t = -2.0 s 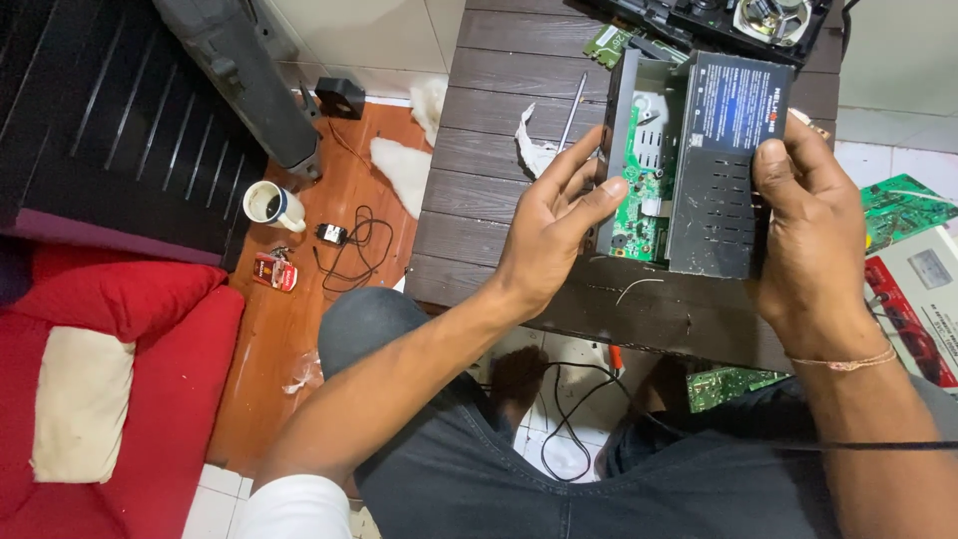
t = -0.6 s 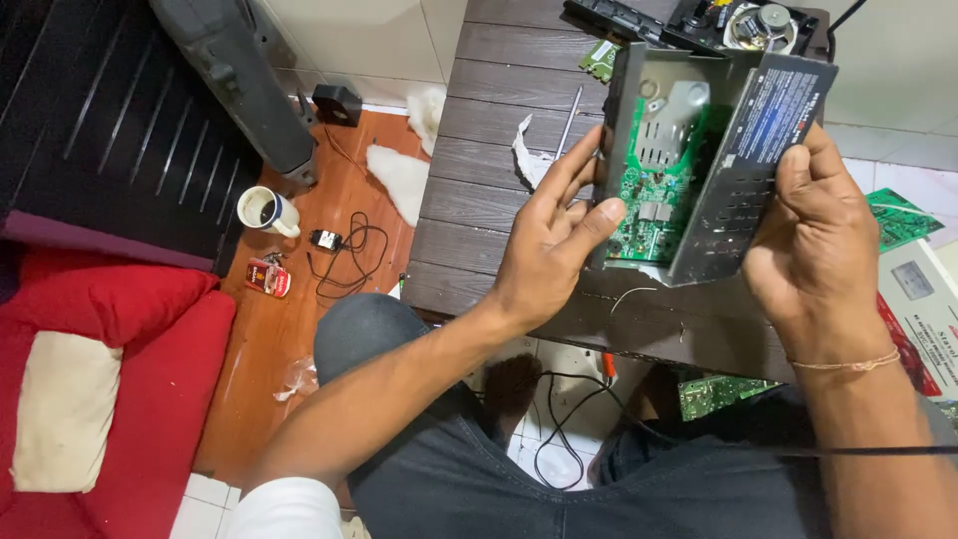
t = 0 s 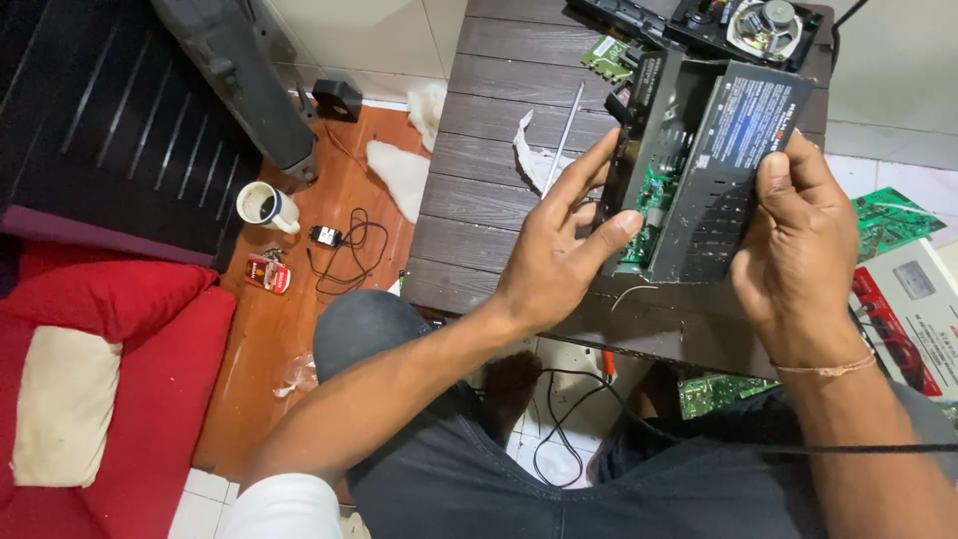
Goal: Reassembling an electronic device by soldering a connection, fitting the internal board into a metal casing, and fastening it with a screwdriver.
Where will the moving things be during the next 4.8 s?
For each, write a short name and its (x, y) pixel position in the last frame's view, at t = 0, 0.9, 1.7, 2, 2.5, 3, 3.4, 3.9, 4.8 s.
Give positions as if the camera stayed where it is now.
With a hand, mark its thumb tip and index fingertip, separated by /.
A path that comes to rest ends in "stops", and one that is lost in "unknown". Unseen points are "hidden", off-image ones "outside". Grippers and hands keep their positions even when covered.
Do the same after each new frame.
black vented metal cover with blue label: (726, 172) (710, 173) (676, 186) (664, 172) (660, 167) (672, 167) (673, 165) (658, 166) (649, 146)
set-top box chassis with green circuit board: (650, 168) (642, 171) (621, 174) (610, 163) (601, 161) (606, 161) (608, 162) (600, 163) (584, 149)
left hand: (630, 228)/(615, 136) (632, 230)/(617, 137) (616, 215)/(601, 157) (610, 212)/(590, 144) (600, 198)/(586, 142) (597, 197)/(582, 144) (599, 198)/(584, 147) (602, 200)/(582, 146) (583, 181)/(567, 134)
right hand: (773, 158)/(761, 131) (766, 159)/(763, 102) (724, 174)/(723, 152) (684, 194)/(720, 165) (708, 193)/(704, 184) (720, 192)/(706, 178) (719, 188)/(701, 173) (712, 186)/(702, 172) (689, 195)/(671, 205)

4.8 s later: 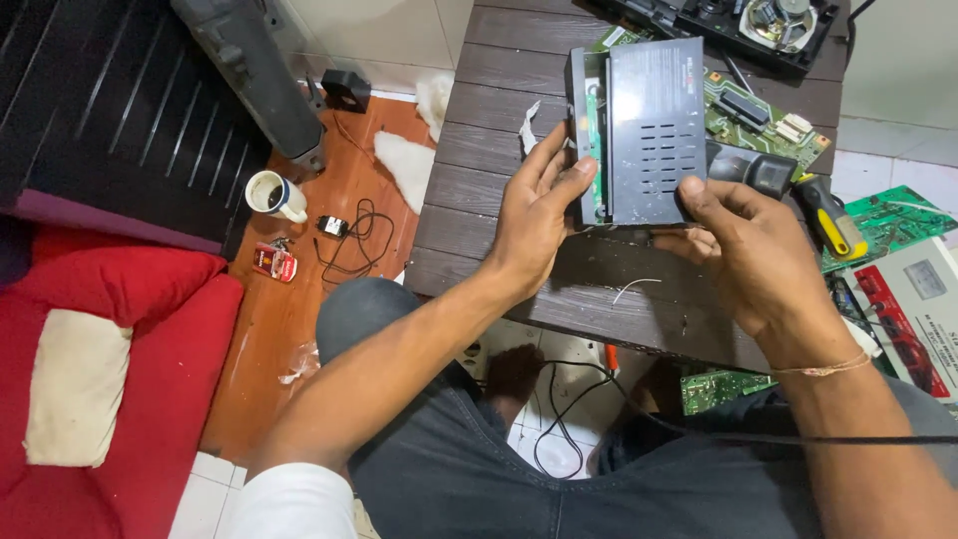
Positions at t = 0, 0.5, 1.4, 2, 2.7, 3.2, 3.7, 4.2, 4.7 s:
black vented metal cover with blue label: (656, 135) (655, 127) (632, 131) (632, 133) (627, 142) (627, 143) (636, 160) (679, 180) (671, 179)
set-top box chassis with green circuit board: (590, 138) (588, 131) (578, 136) (579, 136) (609, 145) (610, 145) (621, 160) (665, 180) (660, 180)
left hand: (588, 170)/(573, 123) (579, 166)/(567, 121) (584, 172)/(573, 125) (581, 172)/(572, 127) (563, 161)/(582, 129) (560, 161)/(582, 130) (568, 172)/(587, 147) (593, 186)/(614, 157) (595, 189)/(616, 158)
right hand: (695, 184)/(678, 195) (699, 182)/(677, 184) (679, 191)/(674, 160) (694, 183)/(649, 183) (676, 195)/(642, 219) (664, 202)/(629, 214) (795, 148)/(748, 138) (818, 166)/(785, 126) (800, 156)/(761, 128)

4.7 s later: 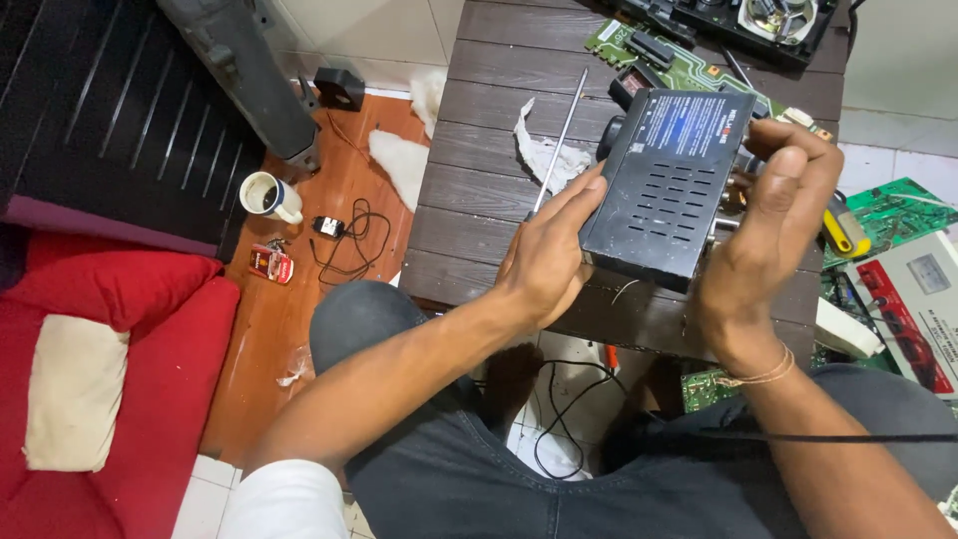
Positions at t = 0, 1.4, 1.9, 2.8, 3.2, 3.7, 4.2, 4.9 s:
black vented metal cover with blue label: (671, 183) (702, 197) (643, 239) (674, 248) (667, 247) (662, 248) (661, 257) (658, 323)
set-top box chassis with green circuit board: (659, 183) (693, 191) (642, 230) (657, 243) (651, 242) (649, 244) (650, 251) (635, 318)
left hand: (593, 192)/(615, 160) (628, 184)/(646, 133) (638, 213)/(645, 114) (648, 283)/(630, 162) (641, 285)/(610, 175) (644, 294)/(614, 177) (649, 290)/(623, 178) (641, 376)/(670, 227)
right hand: (802, 161)/(762, 131) (749, 164)/(751, 142) (644, 245)/(685, 187) (667, 276)/(722, 201) (658, 271)/(728, 196) (663, 266)/(697, 212) (724, 271)/(716, 196) (785, 295)/(649, 236)

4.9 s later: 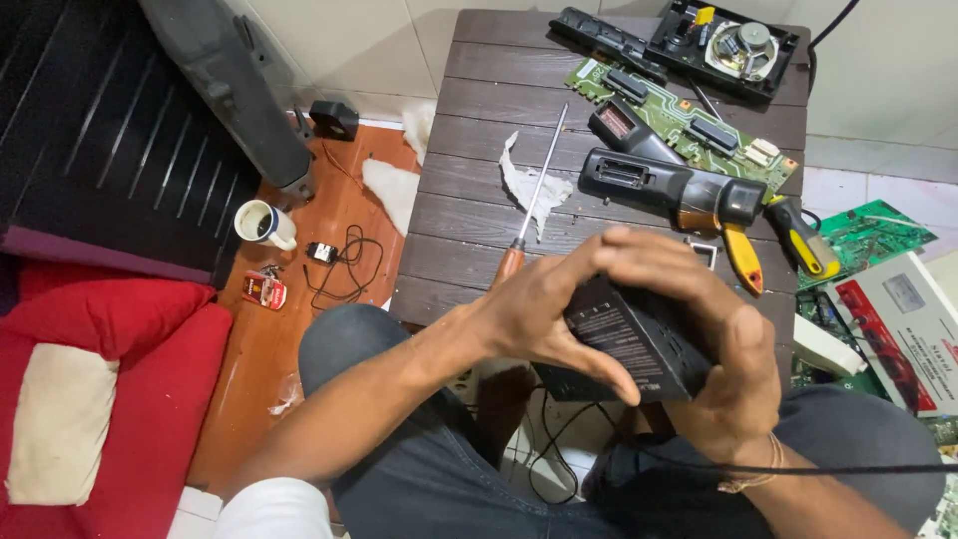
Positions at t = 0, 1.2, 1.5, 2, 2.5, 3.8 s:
black vented metal cover with blue label: (632, 341) (615, 327) (611, 324) (608, 323) (605, 328) (611, 340)
set-top box chassis with green circuit board: (611, 337) (606, 320) (602, 318) (600, 318) (597, 323) (604, 338)
left hand: (621, 393)/(642, 251) (602, 266)/(620, 244) (589, 248)/(614, 232) (584, 244)/(606, 228) (588, 248)/(613, 220) (638, 308)/(633, 201)
right hand: (737, 314)/(620, 261) (666, 273)/(642, 251) (650, 254)/(640, 226) (645, 258)/(634, 241) (654, 257)/(645, 245) (673, 238)/(649, 246)

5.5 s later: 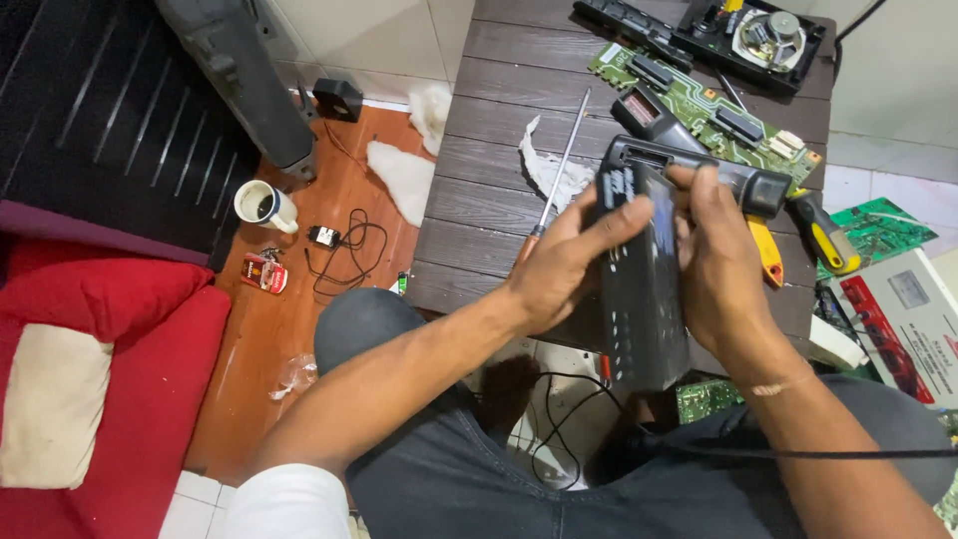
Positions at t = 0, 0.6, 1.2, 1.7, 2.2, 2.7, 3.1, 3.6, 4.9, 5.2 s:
set-top box chassis with green circuit board: (639, 279) (611, 235) (627, 235) (611, 209) (639, 204) (657, 223) (662, 216) (664, 213) (668, 212) (682, 211)
left hand: (643, 210)/(648, 199) (603, 183)/(589, 145) (592, 174)/(590, 144) (557, 143)/(566, 158) (592, 170)/(558, 152) (609, 179)/(580, 166) (592, 179)/(585, 175) (576, 159)/(595, 142) (571, 171)/(591, 139) (602, 192)/(601, 134)
right hand: (708, 174)/(662, 163) (630, 262)/(623, 200) (653, 257)/(624, 209) (650, 293)/(630, 200) (705, 231)/(689, 207) (722, 201)/(710, 210) (736, 189)/(706, 197) (741, 198)/(714, 198) (748, 201)/(721, 205) (758, 198)/(728, 203)

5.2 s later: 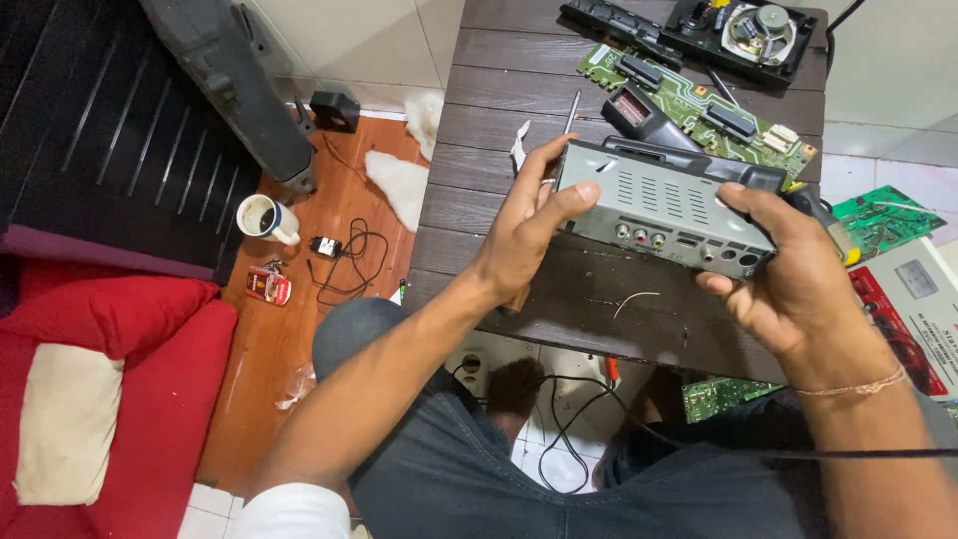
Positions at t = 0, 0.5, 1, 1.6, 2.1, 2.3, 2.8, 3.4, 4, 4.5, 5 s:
black vented metal cover with blue label: hidden hidden (691, 128) (680, 165) (680, 160) (675, 151) (691, 137) (676, 147) (675, 150) (685, 156) (686, 154)
set-top box chassis with green circuit board: (665, 208) (667, 185) (680, 182) (681, 198) (678, 200) (676, 195) (689, 183) (679, 189) (679, 191) (685, 201) (685, 188)
left hand: (581, 194)/(580, 136) (584, 213)/(562, 113) (599, 211)/(575, 126) (580, 226)/(579, 177) (580, 222)/(578, 174) (590, 211)/(554, 126) (550, 191)/(562, 129) (547, 159)/(583, 145) (548, 159)/(576, 159) (566, 180)/(581, 154) (573, 194)/(577, 141)
right hand: (739, 191)/(711, 198) (751, 177)/(733, 137) (724, 218)/(744, 147) (728, 233)/(747, 173) (750, 237)/(747, 177) (740, 219)/(756, 171) (758, 204)/(783, 158) (746, 216)/(759, 163) (739, 215)/(757, 157) (758, 228)/(765, 178) (775, 237)/(744, 152)

